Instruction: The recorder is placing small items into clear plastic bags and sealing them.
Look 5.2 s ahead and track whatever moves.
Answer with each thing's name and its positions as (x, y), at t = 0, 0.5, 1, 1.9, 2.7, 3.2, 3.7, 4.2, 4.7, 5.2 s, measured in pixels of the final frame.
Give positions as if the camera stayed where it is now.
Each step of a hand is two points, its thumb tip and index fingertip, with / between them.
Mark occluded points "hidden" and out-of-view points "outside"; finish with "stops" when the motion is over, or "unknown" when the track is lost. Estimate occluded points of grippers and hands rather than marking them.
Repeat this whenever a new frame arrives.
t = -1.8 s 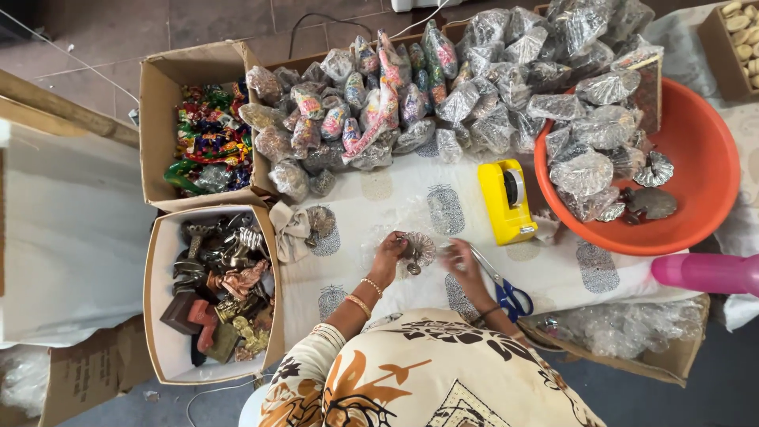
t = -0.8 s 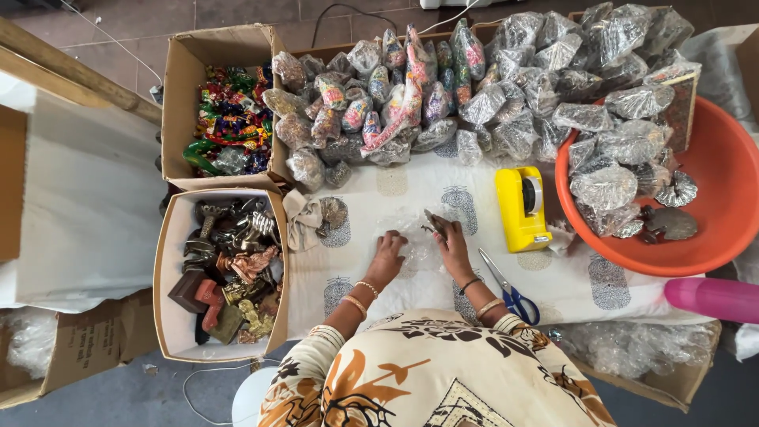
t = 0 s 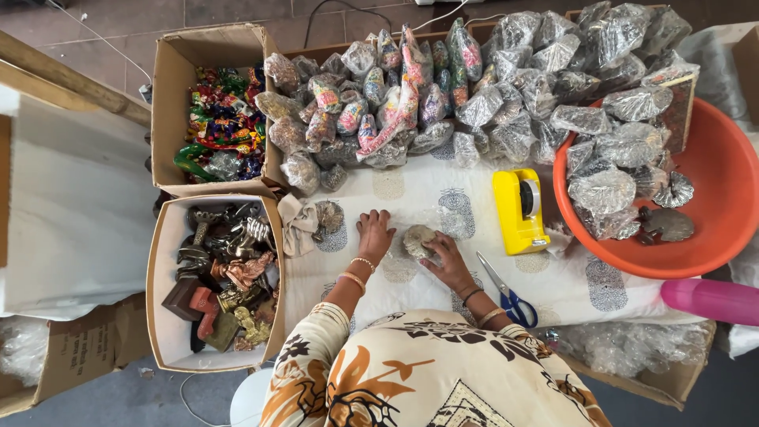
small metal peacock figurine: (420, 242) (420, 238) (427, 234) stops
clear plastic bag: (410, 240) (410, 245) (424, 248) (427, 237) (431, 228) (428, 235) (431, 240) (424, 242) (421, 243) (417, 242)
left hand: (393, 229)/(388, 215) (394, 218)/(387, 215) (422, 233)/(419, 228) (426, 264)/(432, 238) (414, 258)/(433, 237) (415, 254)/(434, 236) (417, 255)/(429, 232) (410, 243)/(412, 232) (403, 243)/(406, 234) (387, 252)/(393, 222)
right hand: (421, 261)/(425, 243) (425, 255)/(427, 244) (425, 250)/(432, 239) (441, 238)/(440, 232) (433, 214)/(448, 192) (442, 237)/(437, 228) (439, 248)/(437, 233) stops

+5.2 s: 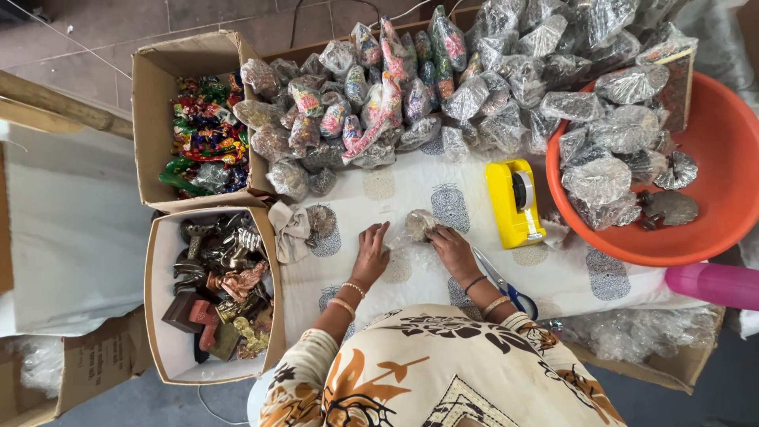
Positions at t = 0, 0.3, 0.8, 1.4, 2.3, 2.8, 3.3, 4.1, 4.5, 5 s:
clear plastic bag: (413, 240) (420, 239) (428, 243) (428, 242) (428, 234) stops
left hand: (383, 251)/(387, 221) (397, 243)/(411, 232) (423, 229)/(430, 217) (417, 229)/(423, 220) (419, 234)/(427, 229) stops
right hand: (433, 242)/(427, 229) (433, 242)/(427, 230) (431, 241)/(430, 231) (424, 236)/(433, 225) (420, 251)/(429, 250) (423, 248)/(432, 241) stops

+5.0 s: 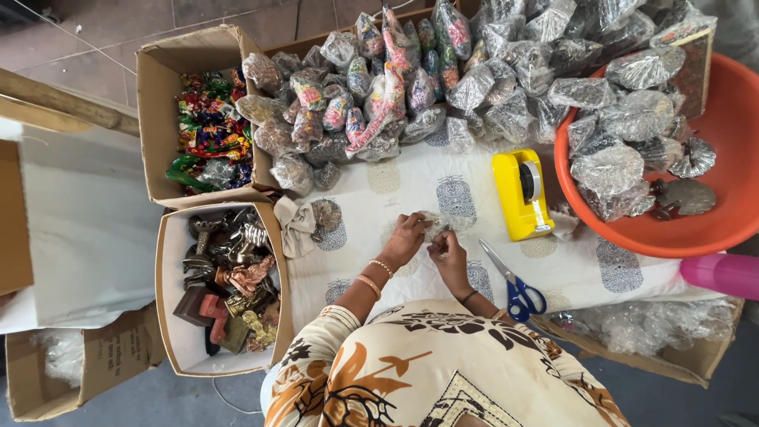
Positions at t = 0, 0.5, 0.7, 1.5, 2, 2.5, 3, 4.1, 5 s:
clear plastic bag: (436, 229) (435, 228) (434, 229) (430, 240) (431, 238) (429, 238) (435, 238) (427, 241) (432, 244)
right hand: (426, 247)/(438, 240) (427, 243)/(432, 237) (428, 245)/(431, 241) (436, 242)/(435, 229) (430, 235)/(437, 213) (432, 235)/(432, 229) (429, 260)/(436, 253) (431, 243)/(431, 233) (432, 238)/(435, 228)

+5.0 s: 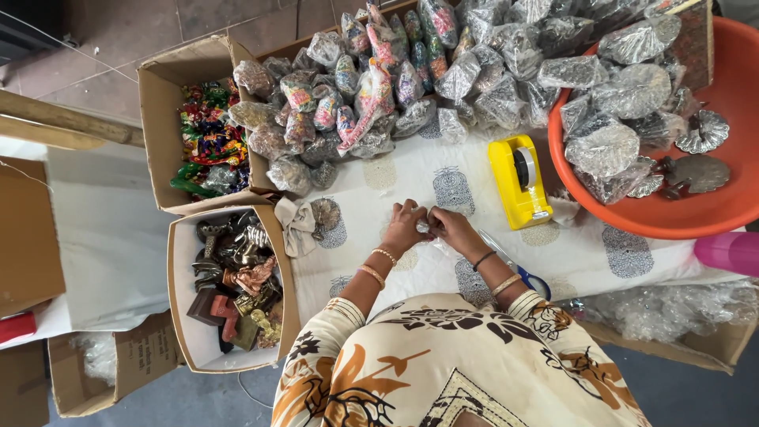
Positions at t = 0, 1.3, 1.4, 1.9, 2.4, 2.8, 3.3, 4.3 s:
clear plastic bag: (432, 236) (431, 228) (439, 228) (435, 224) (427, 222) (424, 219) (425, 219) (435, 220)
right hand: (430, 231)/(432, 220) (440, 232)/(438, 225) (454, 231)/(454, 221) (438, 257)/(441, 236) (435, 230)/(439, 223) (427, 218)/(431, 212) (431, 214)/(428, 210) (444, 214)/(448, 209)

